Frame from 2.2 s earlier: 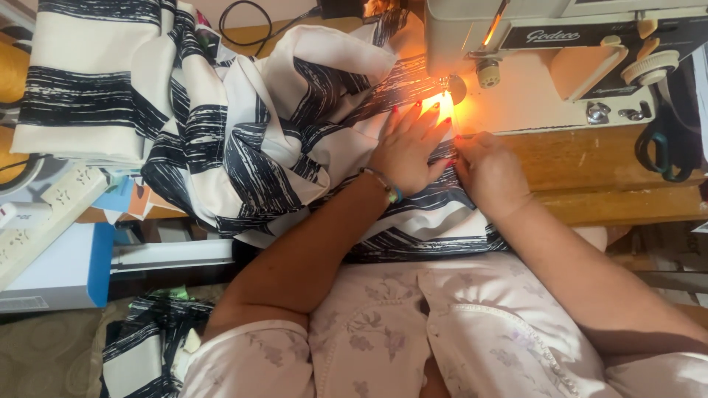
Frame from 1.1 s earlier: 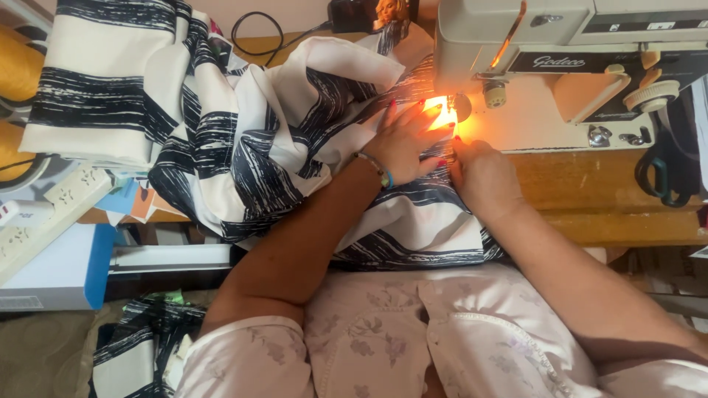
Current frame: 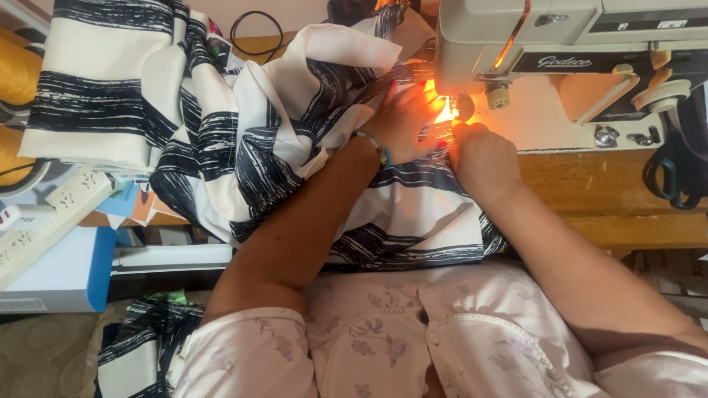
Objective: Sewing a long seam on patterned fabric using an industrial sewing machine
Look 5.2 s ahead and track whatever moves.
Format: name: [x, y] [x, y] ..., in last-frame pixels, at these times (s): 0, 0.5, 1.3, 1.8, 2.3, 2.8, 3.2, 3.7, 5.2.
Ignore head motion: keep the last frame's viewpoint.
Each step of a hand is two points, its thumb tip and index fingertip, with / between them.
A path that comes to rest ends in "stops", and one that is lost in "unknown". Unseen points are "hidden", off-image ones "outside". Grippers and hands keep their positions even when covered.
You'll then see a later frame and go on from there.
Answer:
left hand: [441, 144]/[443, 108] [440, 138]/[442, 102] [484, 223]/[477, 173] [471, 153]/[464, 141] [460, 155]/[455, 141] [454, 160]/[451, 136] [448, 161]/[448, 134] [446, 156]/[447, 129] [441, 136]/[438, 111]
right hand: [448, 140]/[462, 143] [452, 136]/[465, 142] [480, 147]/[482, 160] [469, 164]/[476, 157] [471, 166]/[471, 159] [461, 182]/[471, 185] [456, 179]/[464, 180] [451, 177]/[460, 176] [451, 154]/[464, 155]

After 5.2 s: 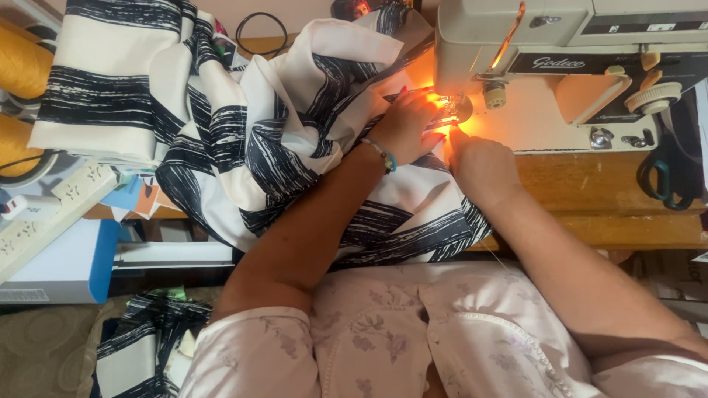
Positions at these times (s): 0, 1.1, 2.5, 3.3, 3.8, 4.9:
left hand: [440, 136]/[438, 111] [447, 125]/[442, 98] [465, 164]/[460, 133] [447, 170]/[453, 138] [443, 168]/[458, 145] [443, 150]/[455, 133]
right hand: [449, 153]/[462, 153] [453, 141]/[463, 138] [477, 165]/[481, 160] [461, 180]/[463, 171] [459, 179]/[460, 160] [455, 163]/[463, 161]

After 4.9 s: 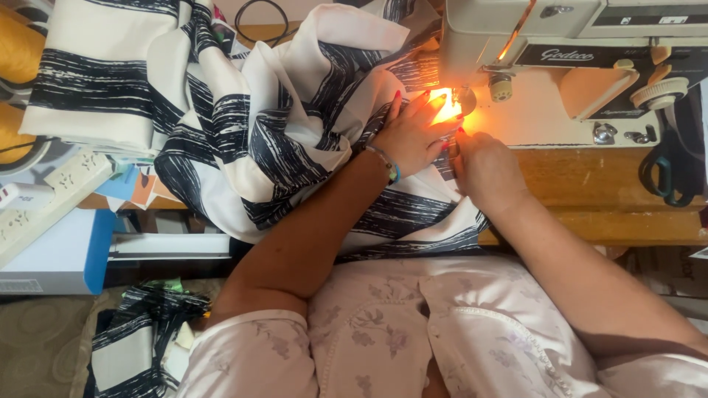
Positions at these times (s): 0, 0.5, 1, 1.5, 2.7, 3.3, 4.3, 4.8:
left hand: [444, 144]/[456, 127] [444, 135]/[456, 120] [446, 132]/[450, 101] [443, 124]/[448, 100] [463, 148]/[463, 129] [458, 155]/[460, 128] [449, 169]/[457, 148] [445, 169]/[460, 149]
right hand: [456, 158]/[464, 155] [457, 150]/[466, 149] [452, 144]/[464, 141] [467, 141]/[465, 112] [470, 183]/[468, 176] [464, 157]/[479, 155] [462, 171]/[463, 165] [457, 172]/[459, 162]

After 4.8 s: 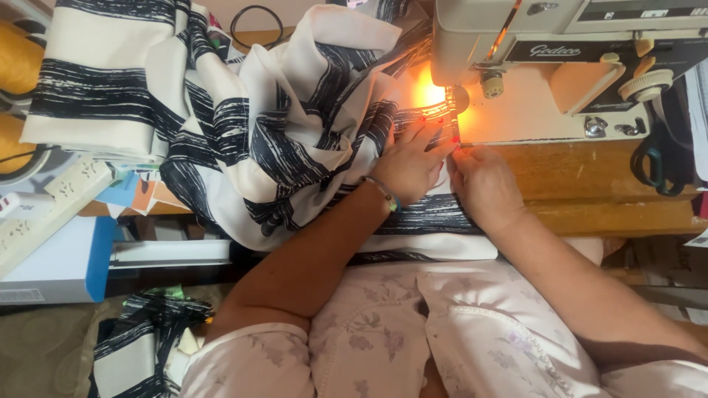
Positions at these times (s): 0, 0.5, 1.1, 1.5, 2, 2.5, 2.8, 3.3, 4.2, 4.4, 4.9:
black and white striped fabric: [321, 137] [322, 138] [320, 136] [321, 135] [321, 133] [321, 131] [319, 130] [321, 127] [331, 134] [306, 130] [305, 143]
left hand: [441, 167]/[455, 147] [439, 160]/[452, 143] [439, 149]/[449, 137] [441, 140]/[447, 129] [437, 134]/[447, 122] [439, 127]/[453, 117] [443, 125]/[456, 117] [438, 117]/[451, 112] outside [49, 18]/[51, 33] [61, 4]/outside
right hand: [453, 169]/[455, 160] [450, 165]/[454, 157] [449, 154]/[454, 149] [451, 151]/[456, 146] [453, 150]/[455, 138] [456, 151]/[454, 128] [457, 151]/[452, 125] [456, 151]/[450, 126] [462, 156]/[457, 126] stops

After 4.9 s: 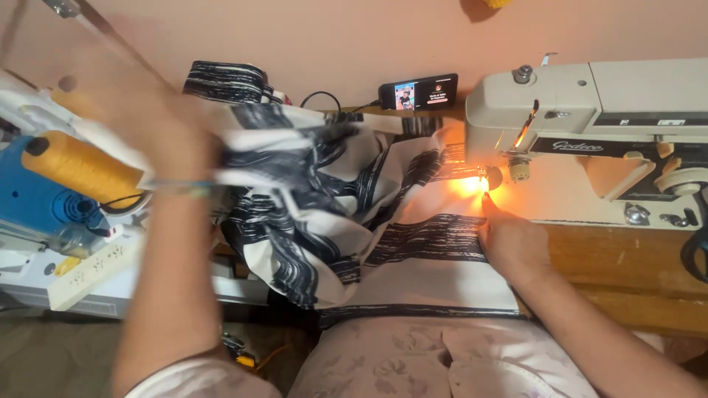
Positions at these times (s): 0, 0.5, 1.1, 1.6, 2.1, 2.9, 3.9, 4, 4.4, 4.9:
black and white striped fabric: [343, 205] [334, 188] [332, 182] [335, 182] [332, 175] [360, 207] [350, 212] [348, 215] [350, 208] [347, 203]
left hand: [185, 97]/[163, 66] [422, 115]/[413, 117] [419, 102]/[406, 102] [414, 100]/[408, 101] [416, 79]/[398, 83] outside outside unknown
right hand: [487, 227]/[486, 199] [488, 223]/[487, 197] [488, 223]/[481, 195] [489, 222]/[481, 194] [489, 226]/[483, 194] [489, 212]/[494, 213] [487, 221]/[507, 246] [504, 232]/[515, 250] [484, 225]/[492, 223] [484, 236]/[492, 227]

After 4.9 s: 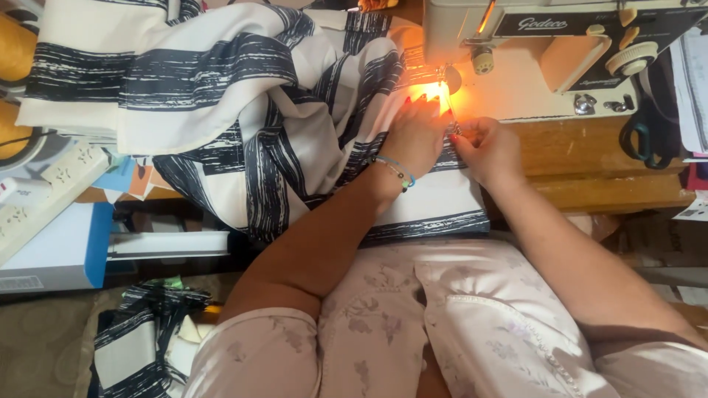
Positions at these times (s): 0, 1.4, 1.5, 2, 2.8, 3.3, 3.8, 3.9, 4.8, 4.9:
black and white striped fabric: [304, 124] [296, 122] [296, 122] [297, 122] [299, 115] [300, 110] [299, 105] [298, 105] [301, 104] [304, 107]
left hand: [444, 133]/[448, 120] [431, 147]/[448, 127] [431, 143]/[447, 124] [430, 137]/[446, 118] [433, 125]/[443, 111] [436, 116]/[439, 106] [435, 110]/[439, 99] [434, 112]/[438, 101] [436, 113]/[426, 105] [443, 128]/[442, 113]
right hand: [452, 141]/[459, 132] [447, 158]/[448, 136] [448, 157]/[447, 133] [448, 149]/[447, 125] [449, 137]/[446, 107] [450, 130]/[446, 102] [444, 125]/[446, 99] [443, 121]/[446, 101] [474, 109]/[467, 118] [466, 111]/[466, 115]

